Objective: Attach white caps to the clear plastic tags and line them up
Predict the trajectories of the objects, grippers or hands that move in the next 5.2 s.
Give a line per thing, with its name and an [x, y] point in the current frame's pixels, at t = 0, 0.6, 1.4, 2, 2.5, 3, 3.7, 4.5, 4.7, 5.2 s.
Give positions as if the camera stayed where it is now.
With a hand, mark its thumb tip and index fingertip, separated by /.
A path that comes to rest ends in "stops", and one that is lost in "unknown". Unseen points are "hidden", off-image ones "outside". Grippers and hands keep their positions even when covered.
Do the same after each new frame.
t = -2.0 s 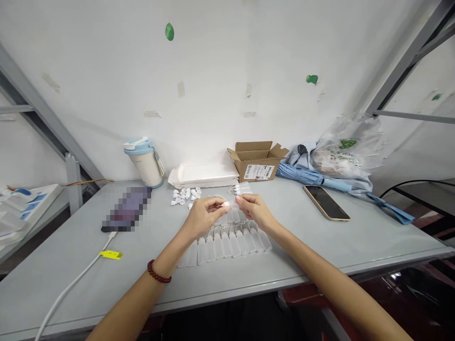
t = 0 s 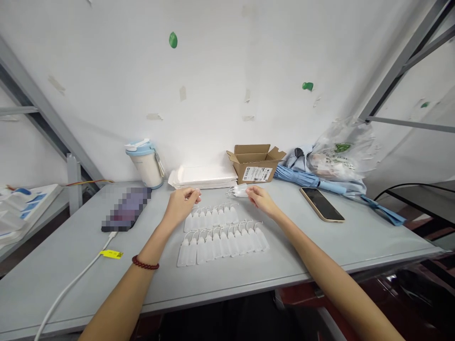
clear plastic tag: [234, 215] [234, 215] [234, 215] [235, 214] [235, 204] [229, 207] [231, 208] [231, 206] stops
white cap: hidden hidden hidden hidden [209, 200] [220, 203] [223, 209] [224, 207] stops
left hand: [201, 190]/[201, 198] [201, 190]/[200, 198] [189, 204]/[190, 205] [189, 202]/[191, 203] [211, 202]/[211, 200] [223, 205]/[226, 199] [225, 208]/[224, 218] [226, 207]/[226, 213] [226, 208]/[228, 208] [225, 203]/[224, 209]
right hand: [246, 190]/[247, 194] [247, 199]/[246, 195] [246, 199]/[246, 195] [235, 211]/[243, 216] [236, 206]/[240, 209] [231, 206]/[231, 213] [234, 197]/[232, 204] [232, 199]/[238, 208] [232, 199]/[240, 212] [229, 206]/[229, 204]

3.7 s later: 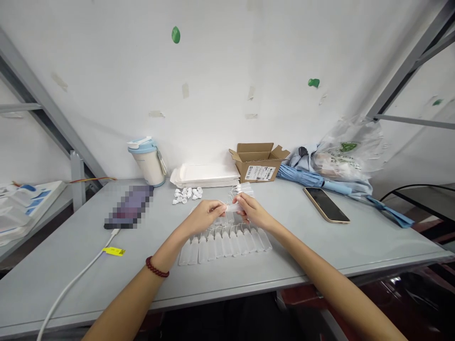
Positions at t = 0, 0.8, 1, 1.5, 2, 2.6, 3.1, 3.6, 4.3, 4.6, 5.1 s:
left hand: [227, 207]/[226, 217] [228, 206]/[228, 212] [228, 207]/[230, 208] [228, 202]/[226, 208] [227, 205]/[225, 206] [224, 198]/[221, 206] [223, 198]/[221, 201] [225, 200]/[225, 199] [225, 207]/[225, 204] [225, 204]/[225, 206] [227, 203]/[227, 205]
right hand: [236, 196]/[234, 204] [235, 198]/[240, 207] [234, 198]/[242, 211] [231, 205]/[231, 203] [235, 199]/[242, 217] [234, 201]/[234, 207] [233, 201]/[233, 207] [235, 200]/[234, 206] [236, 201]/[244, 212] [236, 200]/[243, 211] [239, 193]/[245, 213]

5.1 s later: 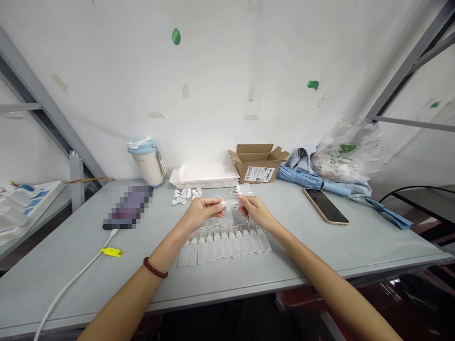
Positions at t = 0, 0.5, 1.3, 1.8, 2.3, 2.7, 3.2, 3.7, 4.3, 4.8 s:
clear plastic tag: [232, 203] [230, 204] [231, 203] [232, 203] [229, 201] [232, 201] [231, 203] [242, 197] [246, 201] [247, 200]
white cap: [223, 204] [222, 204] [223, 205] [224, 203] [221, 202] [225, 203] [225, 203] [236, 197] [240, 201] [240, 200]
left hand: [226, 204]/[226, 206] [228, 205]/[226, 208] [231, 206]/[227, 209] [230, 205]/[227, 212] [225, 198]/[227, 212] [229, 206]/[227, 220] [228, 201]/[225, 217] [210, 195]/[212, 199] [188, 196]/[192, 197] [191, 199]/[200, 199]
right hand: [238, 194]/[244, 214] [235, 202]/[233, 206] [237, 198]/[235, 202] [237, 197]/[237, 205] [234, 202]/[231, 199] [238, 199]/[235, 204] [236, 200]/[234, 204] [246, 196]/[247, 197] [251, 204]/[251, 201] [238, 205]/[235, 205]

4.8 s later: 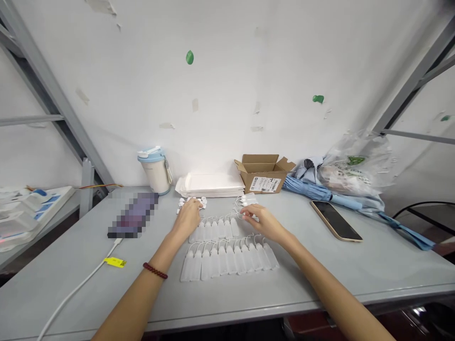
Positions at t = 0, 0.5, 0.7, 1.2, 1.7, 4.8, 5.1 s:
clear plastic tag: [235, 227] [235, 228] [235, 227] [233, 217] [233, 219] [237, 208] [235, 212]
white cap: hidden hidden [200, 205] [225, 210] [228, 211] [231, 203] [229, 209]
left hand: [196, 208]/[204, 208] [197, 212]/[204, 212] [200, 210]/[204, 209] [226, 209]/[224, 207] [229, 211]/[228, 208] [225, 200]/[224, 190] [231, 206]/[228, 217]
right hand: [244, 216]/[240, 216] [235, 226]/[232, 233] [236, 223]/[232, 227] [235, 227]/[233, 226] [236, 225]/[239, 223] [242, 211]/[242, 216] [239, 213]/[239, 214]

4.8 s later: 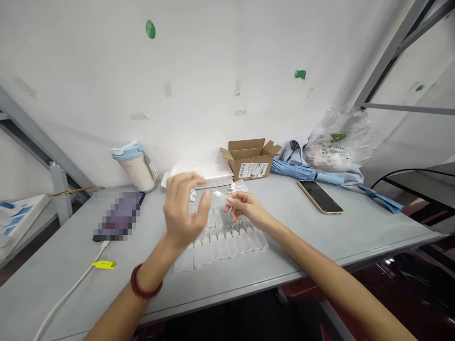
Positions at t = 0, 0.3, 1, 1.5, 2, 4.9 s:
clear plastic tag: [224, 197] [223, 201] [226, 203] [224, 203] [225, 203] [242, 201]
white cap: [217, 193] [216, 199] [219, 204] [218, 203] [218, 204] [235, 201]
left hand: [208, 191]/[206, 181] [217, 196]/[216, 207] [222, 206]/[223, 212] [219, 200]/[217, 215] [221, 200]/[216, 215] [218, 217]/[218, 216]
right hand: [228, 199]/[230, 204] [226, 202]/[227, 203] [230, 198]/[236, 209] [228, 199]/[226, 205] [227, 202]/[226, 207] [242, 188]/[237, 182]

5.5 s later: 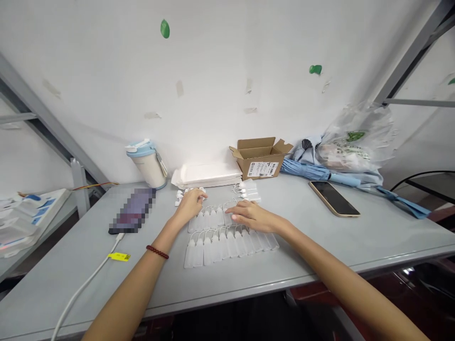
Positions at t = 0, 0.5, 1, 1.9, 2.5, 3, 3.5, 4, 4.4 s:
clear plastic tag: [228, 217] [228, 218] [229, 215] [228, 203] [230, 201] stops
white cap: hidden [203, 195] [218, 201] [219, 196] [223, 201] stops
left hand: [200, 199]/[208, 198] [204, 197]/[207, 193] [219, 203]/[221, 199] [222, 197]/[222, 192] [227, 200]/[228, 203] [227, 198]/[224, 213] [230, 201]/[229, 207] [231, 207]/[226, 202] [227, 198]/[229, 211]
right hand: [233, 217]/[225, 214] [230, 216]/[225, 220] [230, 215]/[228, 220] [236, 209]/[228, 209] [238, 200]/[236, 199] [237, 200]/[235, 199] [239, 195]/[235, 202] [239, 194]/[237, 208] [240, 196]/[234, 200]

